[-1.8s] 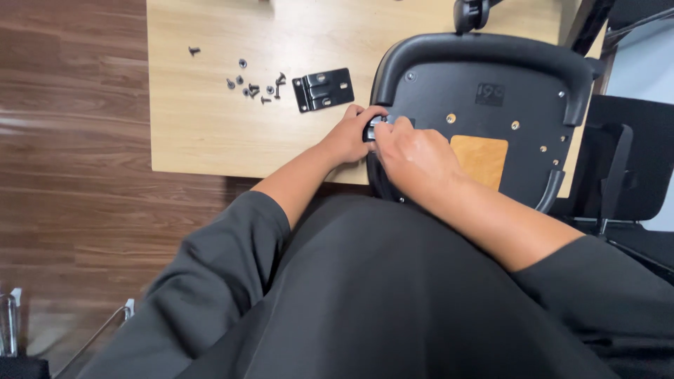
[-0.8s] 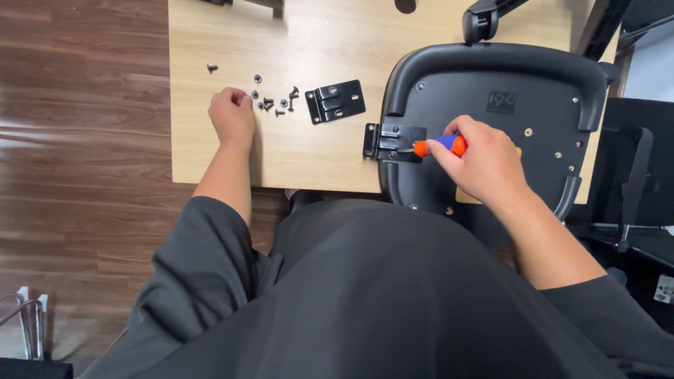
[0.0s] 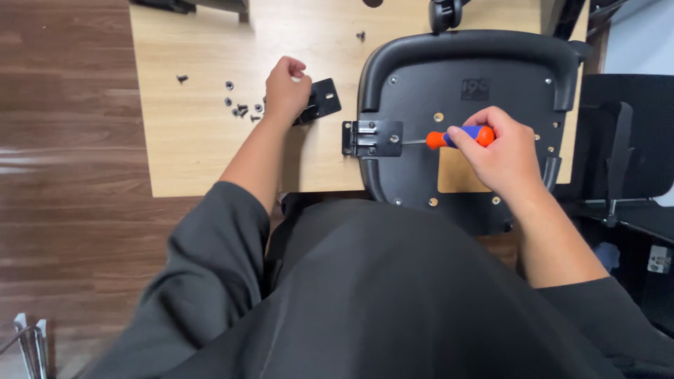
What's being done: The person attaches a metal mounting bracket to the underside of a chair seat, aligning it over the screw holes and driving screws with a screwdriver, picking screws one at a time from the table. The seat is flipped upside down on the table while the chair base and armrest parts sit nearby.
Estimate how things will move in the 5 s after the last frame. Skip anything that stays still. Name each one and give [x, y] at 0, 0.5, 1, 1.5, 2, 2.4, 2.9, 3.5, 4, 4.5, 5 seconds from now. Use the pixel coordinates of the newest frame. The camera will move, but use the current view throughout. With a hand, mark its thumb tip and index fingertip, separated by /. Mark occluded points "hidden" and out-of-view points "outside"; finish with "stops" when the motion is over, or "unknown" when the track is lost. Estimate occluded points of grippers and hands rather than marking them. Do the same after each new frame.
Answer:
orange and blue screwdriver: [453, 138] [486, 165] [479, 162] [450, 160] [436, 164] [433, 163] [430, 164] [434, 166] [455, 143] [458, 147] [450, 144]
small black screw: [235, 112] [235, 112] [235, 112] [235, 112] [235, 112] [235, 112] [233, 113] [230, 115] [376, 144] [396, 146] [400, 142]
left hand: [304, 77]/[300, 68] [367, 6]/[377, 1] [337, 14]/[343, 3] [216, 81]/[213, 71] [191, 104]/[181, 84] [194, 97]/[180, 77] [227, 116]/[228, 107] [226, 120]/[220, 119] [373, 143]/[370, 139] [402, 158]/[391, 143] [399, 150]/[400, 140]
right hand: [452, 132]/[468, 129] [485, 164]/[498, 160] [481, 158]/[493, 156] [453, 154]/[465, 149] [439, 156]/[451, 154] [439, 157]/[451, 155] [438, 156]/[449, 154] [441, 158]/[453, 157] [459, 139]/[471, 133] [462, 143]/[475, 138] [448, 142]/[463, 134]

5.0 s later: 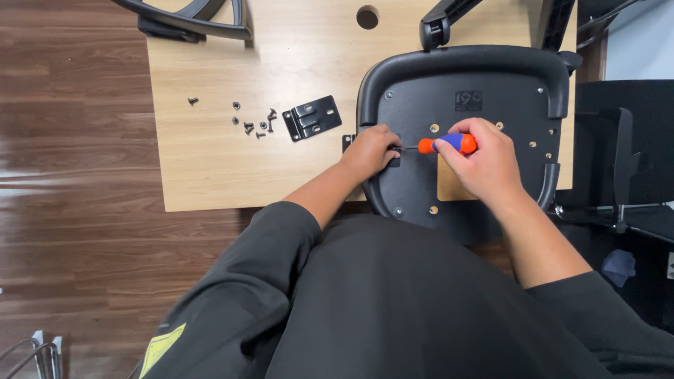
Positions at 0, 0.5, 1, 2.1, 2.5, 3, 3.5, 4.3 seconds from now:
orange and blue screwdriver: [441, 145] [431, 145] [399, 143] [373, 144] [384, 167] [412, 161] [406, 147] [419, 149]
small black screw: [397, 148] [393, 148] hidden [377, 147] [385, 152] [397, 158] stops
left hand: [397, 156]/[398, 146] [396, 156]/[396, 146] [394, 154]/[391, 147] [381, 155]/[383, 147] [376, 156]/[390, 149] [365, 172]/[380, 144] [367, 173]/[381, 151] [360, 167]/[375, 148]
right hand: [439, 143]/[453, 136] [426, 148]/[442, 135] [392, 157]/[398, 142] [374, 148]/[378, 132] [389, 170]/[384, 160] [417, 163]/[430, 142] [399, 131]/[422, 124] [411, 147]/[440, 138]

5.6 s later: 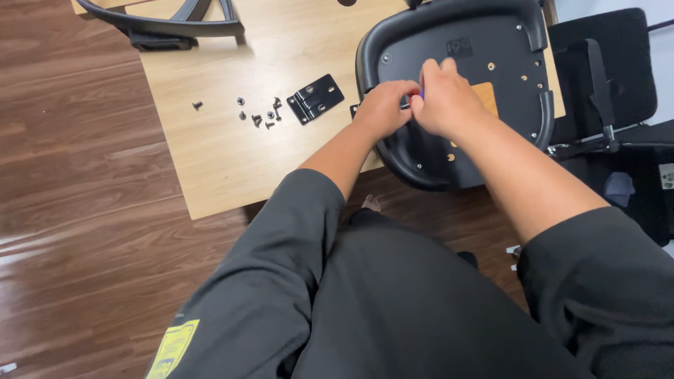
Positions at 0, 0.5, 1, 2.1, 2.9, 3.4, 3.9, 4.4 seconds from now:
orange and blue screwdriver: [419, 96] [408, 97] [414, 99] [405, 100] [406, 100] [404, 100] [401, 100] [406, 94]
right hand: [418, 101]/[434, 84] [418, 108]/[425, 91] [409, 99]/[430, 90] [407, 101]/[416, 87] [406, 87]/[434, 87] [407, 109]/[416, 92] [400, 88]/[427, 89] [399, 95]/[429, 86]

